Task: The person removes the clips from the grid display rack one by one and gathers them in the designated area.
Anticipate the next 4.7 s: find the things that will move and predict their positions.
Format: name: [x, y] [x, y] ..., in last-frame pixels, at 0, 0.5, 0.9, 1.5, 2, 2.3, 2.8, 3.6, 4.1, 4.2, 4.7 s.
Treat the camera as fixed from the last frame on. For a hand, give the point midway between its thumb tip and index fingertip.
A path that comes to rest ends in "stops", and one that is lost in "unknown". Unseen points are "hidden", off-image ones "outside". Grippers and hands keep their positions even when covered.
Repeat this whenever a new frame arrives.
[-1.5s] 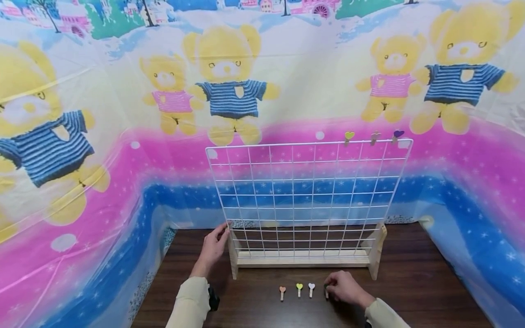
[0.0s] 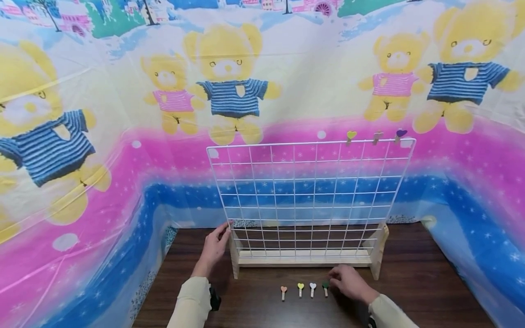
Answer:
yellow heart clip: [351, 137] [351, 137] [351, 137] [351, 137] [351, 137] [351, 137] [352, 137] [354, 140] [358, 187] [355, 202] [349, 251]
right hand: [321, 273] [335, 248] [339, 225] [342, 166] [339, 135] [336, 134] [335, 136] [340, 141] [342, 186] [340, 199] [335, 245]

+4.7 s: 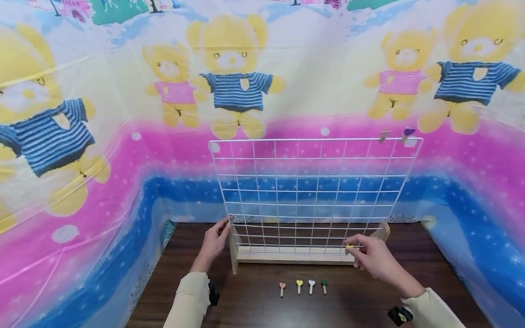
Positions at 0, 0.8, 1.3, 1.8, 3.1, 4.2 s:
yellow heart clip: [349, 249] [343, 286] stops
right hand: [336, 243] [332, 277] [330, 279] [328, 278] [346, 240] [375, 148]

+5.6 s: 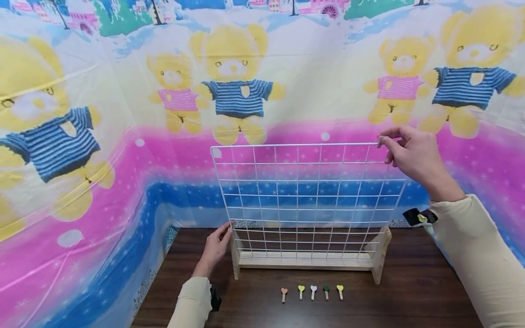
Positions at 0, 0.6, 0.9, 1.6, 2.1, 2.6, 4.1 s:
pink heart clip: [381, 140] [381, 153] [380, 179] [375, 235] [371, 260] [371, 275] [356, 292]
right hand: [367, 141] [368, 153] [368, 178] [361, 229] [357, 253] [356, 266] [343, 283]

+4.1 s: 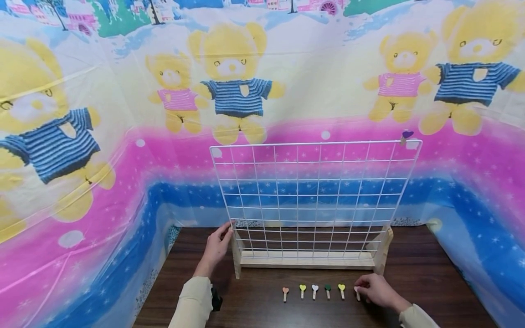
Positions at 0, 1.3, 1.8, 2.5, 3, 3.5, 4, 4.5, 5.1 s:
right hand: [345, 282] [346, 277] [354, 266] [371, 230] [382, 195] [392, 159] [399, 133] [391, 135] [393, 134]

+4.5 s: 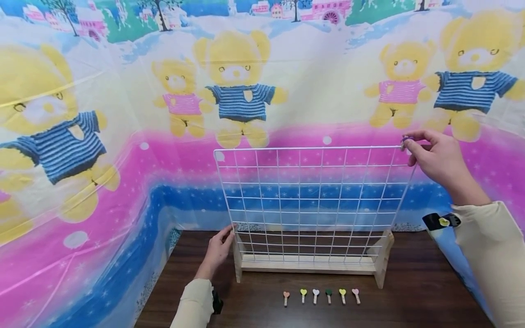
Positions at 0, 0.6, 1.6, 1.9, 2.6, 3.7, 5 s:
purple heart clip: [405, 142] [406, 141] [401, 207] [397, 221] [388, 242] [383, 272] [378, 290]
right hand: [392, 140] [394, 139] [385, 206] [383, 218] [375, 240] [369, 265] [363, 282]

